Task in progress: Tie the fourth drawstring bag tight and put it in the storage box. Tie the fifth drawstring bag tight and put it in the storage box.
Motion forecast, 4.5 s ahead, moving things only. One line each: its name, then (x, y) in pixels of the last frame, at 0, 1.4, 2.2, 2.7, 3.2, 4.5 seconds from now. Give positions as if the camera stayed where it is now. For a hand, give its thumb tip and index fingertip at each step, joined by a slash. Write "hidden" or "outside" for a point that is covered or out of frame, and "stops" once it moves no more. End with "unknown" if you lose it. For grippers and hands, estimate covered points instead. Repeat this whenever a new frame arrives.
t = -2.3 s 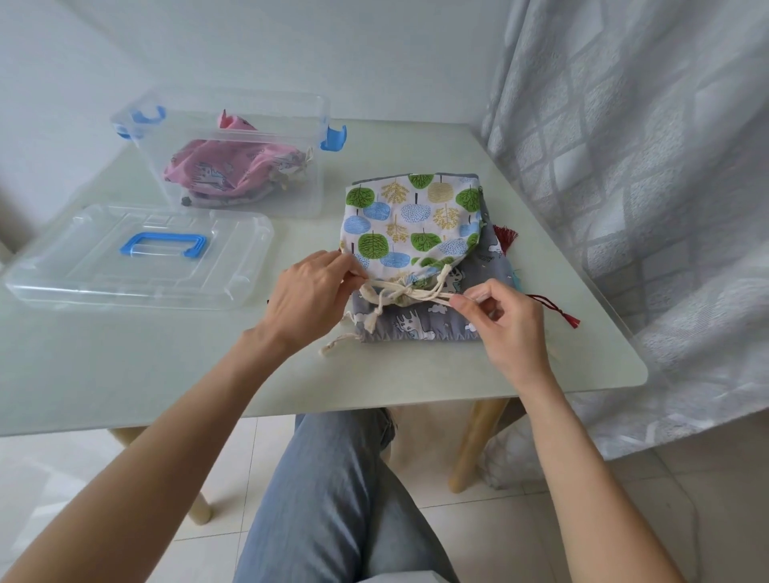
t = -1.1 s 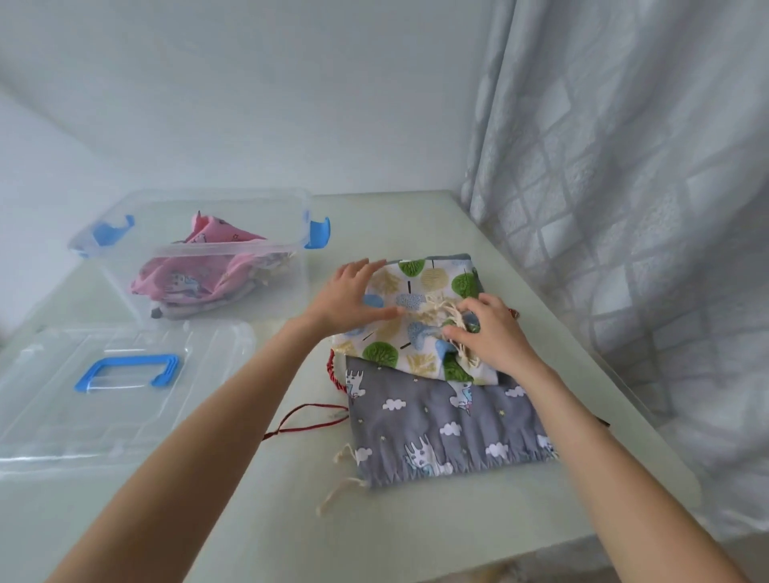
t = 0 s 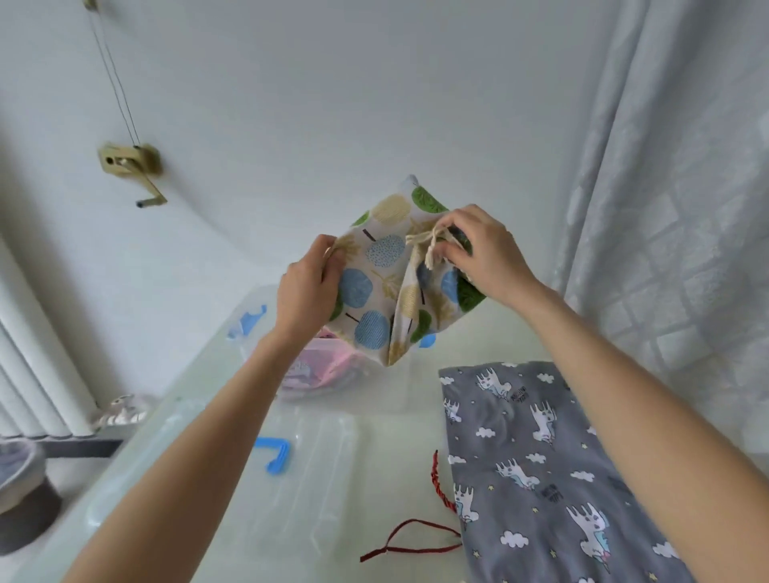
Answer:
white tree-print drawstring bag: (394, 274) (336, 359) (324, 351) stops
gray unicorn-print drawstring bag: (541, 481) (541, 481) (541, 481) (527, 447) (528, 442) (522, 435)
left hand: (337, 247)/(339, 248) (335, 306)/(338, 303) (517, 580)/(490, 522) outside outside (408, 550)/outside
right hand: (435, 244)/(436, 232) (355, 297)/(344, 288) (601, 532)/(569, 518) outside/(699, 576) outside outside

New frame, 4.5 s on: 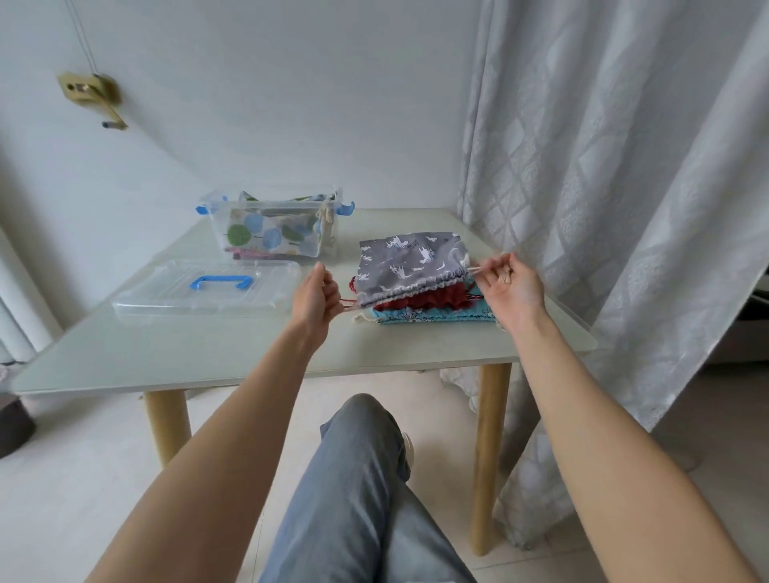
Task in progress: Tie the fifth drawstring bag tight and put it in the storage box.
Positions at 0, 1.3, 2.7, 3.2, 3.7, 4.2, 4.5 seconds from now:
gray unicorn-print drawstring bag: (412, 267) (402, 274) (407, 265) (406, 265) (414, 258) (389, 265) (388, 288)
left hand: (323, 266)/(325, 284) (326, 320)/(331, 330) (347, 308)/(348, 302) (346, 318)/(343, 317) (358, 250)/(357, 254) (357, 310)/(370, 321) (375, 320)/(379, 309)
right hand: (510, 254)/(506, 259) (438, 320)/(441, 332) (380, 296)/(375, 296) (368, 304)/(373, 308) (348, 290)/(346, 292) (397, 301)/(393, 294) (383, 302)/(375, 291)

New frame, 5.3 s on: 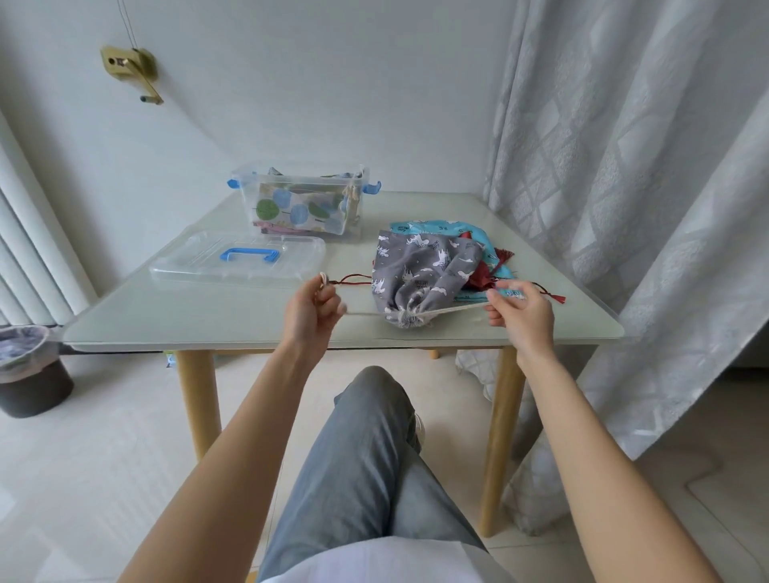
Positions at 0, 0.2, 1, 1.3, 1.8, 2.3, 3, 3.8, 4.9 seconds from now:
gray unicorn-print drawstring bag: (421, 274) (420, 277) (419, 275) (419, 269) (419, 265) (415, 263) (425, 258) stops
left hand: (325, 279)/(323, 286) (363, 292)/(361, 298) (383, 318)/(380, 322) (386, 314)/(384, 314) (400, 311)/(399, 329) (379, 300)/(390, 305) (409, 295)/(420, 274) (405, 281)/(405, 279) (419, 284)/(421, 277)
right hand: (491, 291)/(498, 286) (490, 300)/(488, 306) (446, 324)/(453, 325) (434, 307)/(441, 320) (442, 278)/(433, 287) (429, 287)/(417, 276) (412, 284)/(404, 293) (414, 278)/(407, 290) (426, 276)/(425, 276)

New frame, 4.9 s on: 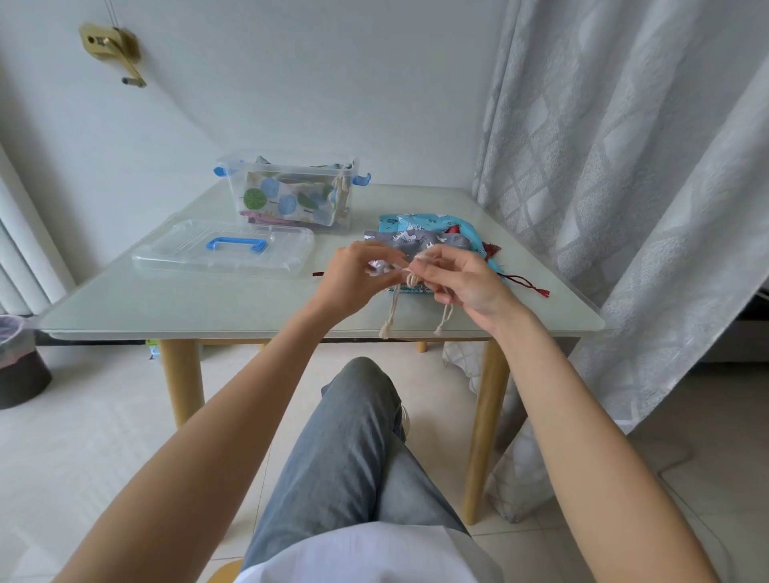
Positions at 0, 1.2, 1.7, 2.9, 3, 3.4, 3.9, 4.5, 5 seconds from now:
gray unicorn-print drawstring bag: (415, 246) (412, 254) (413, 255) (408, 267) (407, 267) (412, 260) (418, 267) (422, 266) (363, 160)
left hand: (406, 274)/(409, 268) (400, 277)/(413, 261) (407, 268)/(410, 269) (365, 279)/(370, 286) (365, 280)/(371, 286) (405, 280)/(407, 279) (400, 233)/(385, 216) (405, 256)/(413, 212) (348, 141)/(345, 111)
right hand: (413, 266)/(413, 267) (420, 269)/(423, 268) (421, 277)/(426, 272) (448, 321)/(453, 330) (448, 325)/(453, 334) (423, 330)/(426, 275) (432, 237)/(445, 234) (437, 233)/(435, 220) (381, 119)/(374, 93)

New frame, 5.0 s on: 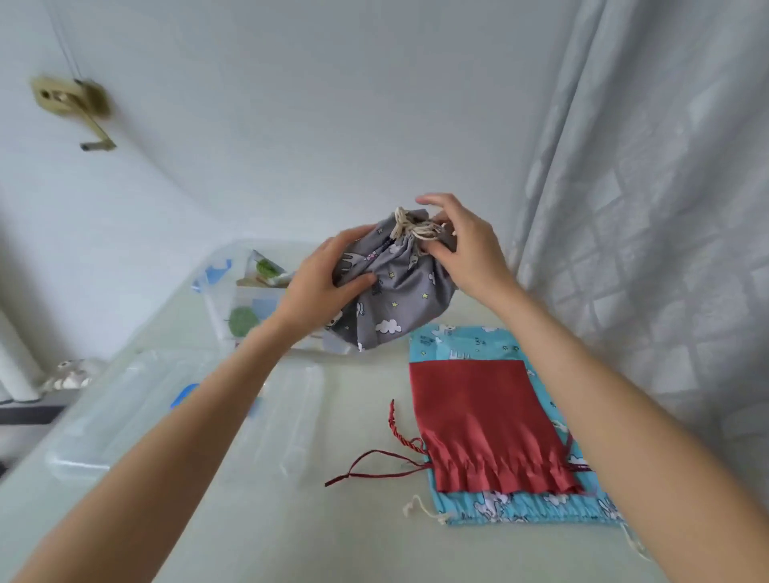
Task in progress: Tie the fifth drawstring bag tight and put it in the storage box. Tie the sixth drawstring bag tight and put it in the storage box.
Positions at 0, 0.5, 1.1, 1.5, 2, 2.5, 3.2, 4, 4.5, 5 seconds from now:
gray unicorn-print drawstring bag: (392, 282) (293, 257) (294, 292) (308, 296) (286, 290) stops
red satin drawstring bag: (487, 423) (487, 423) (487, 423) (487, 423) (487, 423) (430, 370) (431, 374) (430, 373) (418, 365) (416, 368)
left hand: (375, 275)/(372, 231) (270, 250)/(255, 238) (275, 269)/(275, 272) (311, 241)/(319, 240) (450, 435)/(436, 392) (404, 404)/(399, 372) (368, 418)/(376, 413) (360, 361)/(362, 388) (332, 347)/(334, 372) (351, 362)/(340, 388)
right hand: (423, 241)/(415, 204) (298, 212)/(283, 212) (345, 263)/(347, 280) (325, 262)/(328, 270) (481, 408)/(472, 398) (468, 392)/(460, 374) (511, 415)/(507, 409) (532, 380)/(538, 410) (499, 340)/(499, 361) (516, 348)/(525, 375)

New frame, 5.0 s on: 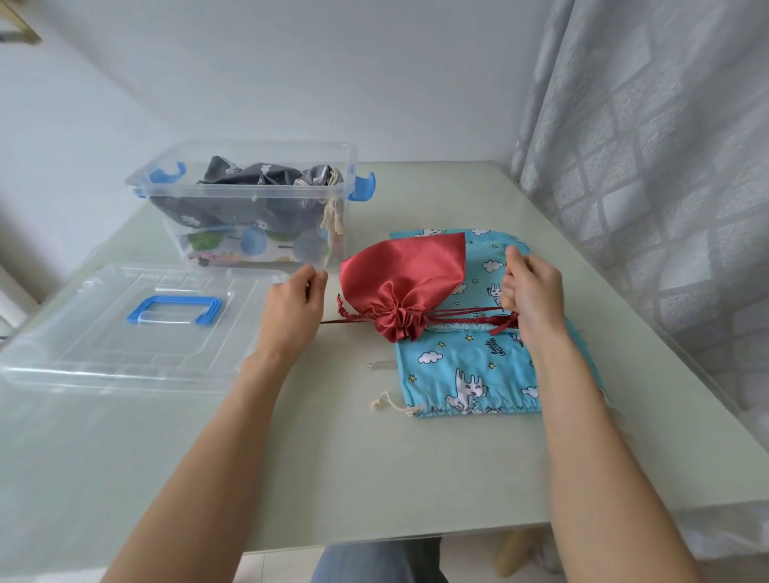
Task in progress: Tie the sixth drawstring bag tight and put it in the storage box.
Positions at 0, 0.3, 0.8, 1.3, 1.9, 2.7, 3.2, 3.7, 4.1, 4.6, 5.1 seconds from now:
red satin drawstring bag: (402, 281) (400, 286) (389, 287) (385, 286) (393, 288) (397, 287) (388, 297) (382, 294) (378, 284) (386, 284) (387, 296)
left hand: (319, 269)/(308, 297) (323, 275)/(318, 304) (333, 252)/(326, 283) (328, 229)/(335, 226) (361, 269)/(369, 272) (375, 283)/(368, 274) (348, 257)/(359, 256) (330, 242)/(337, 253) (306, 249)/(305, 258) (373, 303)/(370, 301) (373, 342)/(384, 325)
right hand: (508, 246)/(516, 274) (472, 244)/(468, 277) (381, 269)/(370, 266) (381, 255)/(368, 272) (396, 258)/(389, 257) (393, 275)/(391, 258) (394, 262)/(388, 247) (404, 250)/(399, 233) (446, 253)/(440, 249) (479, 300)/(438, 280) (427, 312)/(423, 314)

